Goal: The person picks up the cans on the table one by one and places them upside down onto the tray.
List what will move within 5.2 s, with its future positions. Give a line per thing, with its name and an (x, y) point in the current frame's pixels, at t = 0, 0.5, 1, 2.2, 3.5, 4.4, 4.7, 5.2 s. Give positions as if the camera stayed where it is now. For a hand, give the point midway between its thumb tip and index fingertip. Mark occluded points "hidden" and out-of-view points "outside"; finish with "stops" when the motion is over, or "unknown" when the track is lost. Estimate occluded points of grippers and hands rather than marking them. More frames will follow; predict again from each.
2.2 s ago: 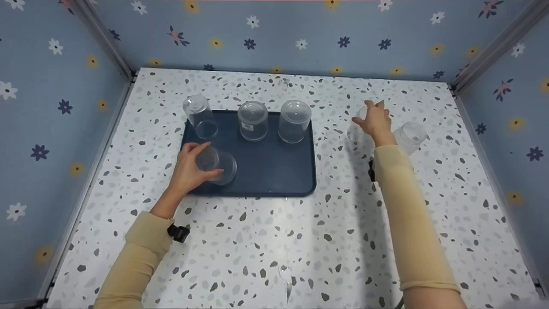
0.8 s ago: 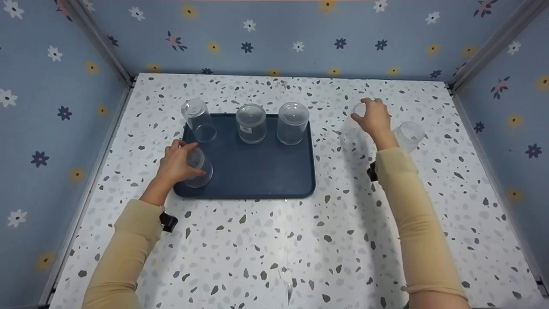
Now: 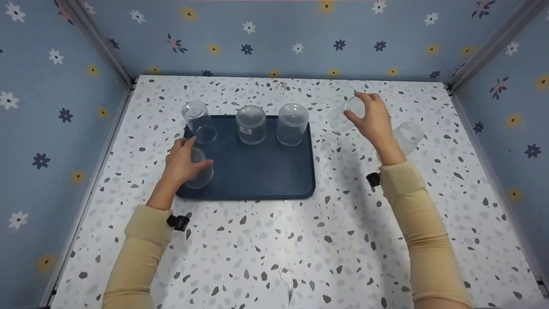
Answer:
slim clear plastic can: (347, 114) (336, 118) (319, 127) (286, 146) (264, 156) (249, 162) (245, 162) (243, 164)
left hand: (197, 144) (211, 134) (236, 126) (261, 135) (251, 144) (244, 148) stops
right hand: (344, 99) (338, 105) (328, 114) (299, 133) (314, 137) (362, 112) (376, 109) (391, 113)

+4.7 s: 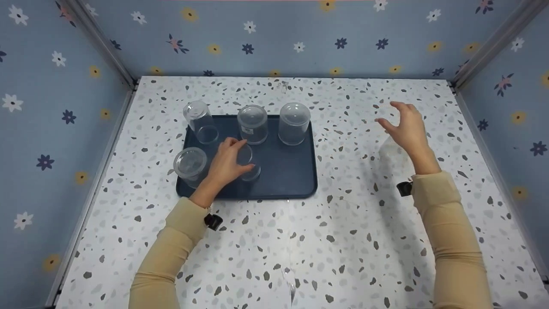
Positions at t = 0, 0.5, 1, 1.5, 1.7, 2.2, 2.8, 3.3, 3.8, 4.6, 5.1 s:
tall clear plastic jar: (401, 143) (401, 143) (403, 141) (403, 141) (402, 141) (392, 139) (364, 131) (336, 135) (315, 144) (302, 152) (301, 152)
left hand: (245, 149) (246, 152) (247, 155) (246, 154) (247, 152) (247, 146) (251, 139) (258, 135) (269, 135) (275, 139) (277, 140)
right hand: (378, 108) (393, 112) (399, 120) (400, 121) (399, 121) (395, 120) (374, 116) (353, 123) (336, 131) (325, 138) (323, 140)

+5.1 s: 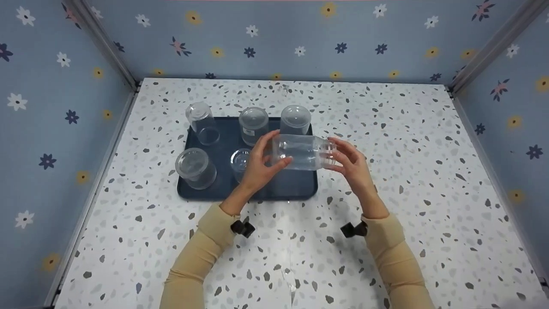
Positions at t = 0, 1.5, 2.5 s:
tall clear plastic jar: (304, 152) (290, 156) (291, 159)
left hand: (279, 141) (286, 145) (295, 149)
right hand: (324, 142) (325, 150) (343, 137)

